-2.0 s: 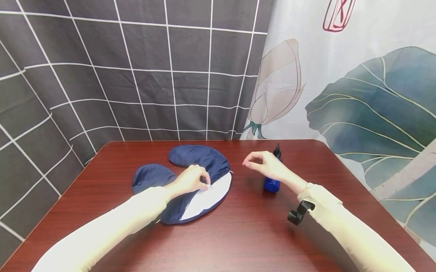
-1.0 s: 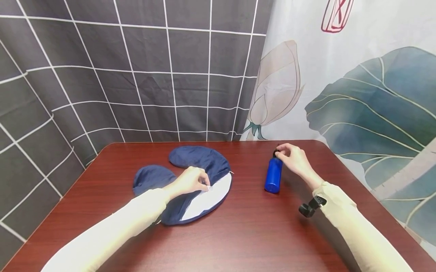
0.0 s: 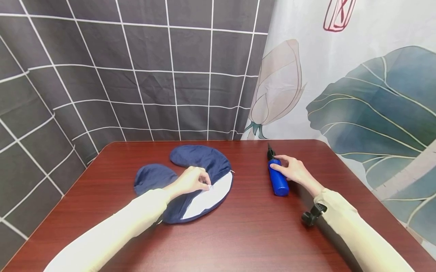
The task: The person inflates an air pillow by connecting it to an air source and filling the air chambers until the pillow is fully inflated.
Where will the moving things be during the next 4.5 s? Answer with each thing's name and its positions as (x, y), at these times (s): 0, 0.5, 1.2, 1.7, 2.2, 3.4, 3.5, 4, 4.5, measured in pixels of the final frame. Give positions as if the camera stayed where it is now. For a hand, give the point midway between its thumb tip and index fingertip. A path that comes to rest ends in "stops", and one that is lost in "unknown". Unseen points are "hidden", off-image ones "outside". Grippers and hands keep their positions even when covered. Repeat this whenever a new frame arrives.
blue hand air pump with black nozzle: (277, 174) (279, 174) (278, 173) (275, 172) (273, 174) (260, 190) (260, 190) (260, 193) (259, 196)
right hand: (277, 162) (275, 163) (274, 167) (271, 168) (270, 171) (257, 191) (257, 191) (257, 194) (256, 198)

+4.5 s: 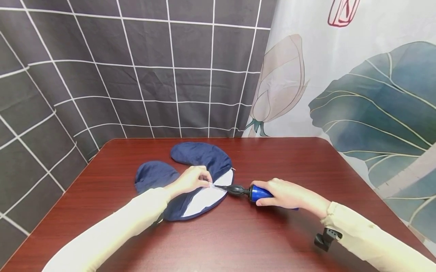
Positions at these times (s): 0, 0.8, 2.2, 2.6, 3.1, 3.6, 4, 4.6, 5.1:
blue hand air pump with black nozzle: (260, 195) (257, 192) (255, 188) (255, 187) (255, 187) (254, 187) (254, 187) (272, 186) (281, 185)
left hand: (213, 186) (213, 186) (205, 182) (210, 180) (228, 184) (238, 187) stops
right hand: (257, 197) (254, 193) (257, 192) (256, 190) (255, 190) (255, 190) (256, 190) (281, 189) (291, 188)

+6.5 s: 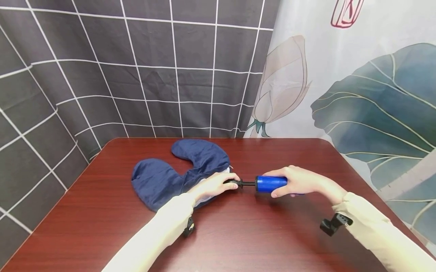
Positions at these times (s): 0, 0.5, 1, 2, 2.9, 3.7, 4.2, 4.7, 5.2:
blue hand air pump with black nozzle: (266, 184) (283, 186) (273, 185) (260, 186) (281, 189) (255, 186) (273, 187) (281, 187) (266, 185)
right hand: (271, 187) (294, 188) (278, 186) (262, 188) (290, 191) (256, 188) (283, 189) (295, 189) (275, 186)

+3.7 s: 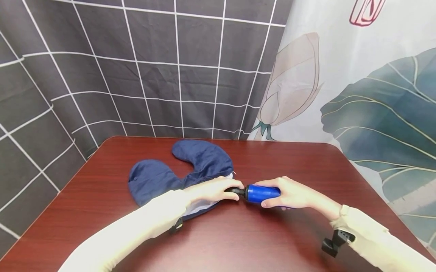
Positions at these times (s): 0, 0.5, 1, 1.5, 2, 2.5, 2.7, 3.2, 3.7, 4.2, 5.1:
blue hand air pump with black nozzle: (260, 195) (280, 196) (289, 197) (273, 194) (260, 193) (278, 196) (288, 197) (278, 195) (260, 194) (269, 195) (279, 194)
right hand: (261, 197) (291, 199) (303, 200) (281, 196) (263, 195) (290, 198) (303, 199) (288, 196) (264, 195) (278, 197) (289, 196)

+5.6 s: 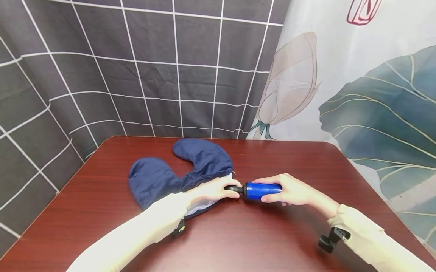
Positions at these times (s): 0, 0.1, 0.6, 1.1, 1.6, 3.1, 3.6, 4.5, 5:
blue hand air pump with black nozzle: (258, 191) (258, 192) (273, 193) (288, 194) (277, 192) (286, 193) (287, 194) (259, 191) (268, 193)
right hand: (261, 193) (261, 193) (283, 194) (304, 196) (287, 193) (301, 195) (301, 195) (262, 192) (277, 195)

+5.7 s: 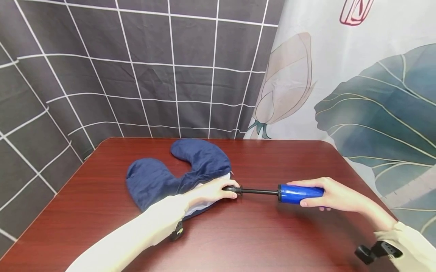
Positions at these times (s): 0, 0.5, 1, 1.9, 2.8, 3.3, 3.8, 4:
blue hand air pump with black nozzle: (284, 193) (267, 192) (257, 192) (283, 194) (264, 191) (257, 193) (275, 193) (283, 194)
right hand: (298, 195) (274, 193) (259, 193) (298, 196) (269, 192) (261, 194) (287, 195) (297, 194)

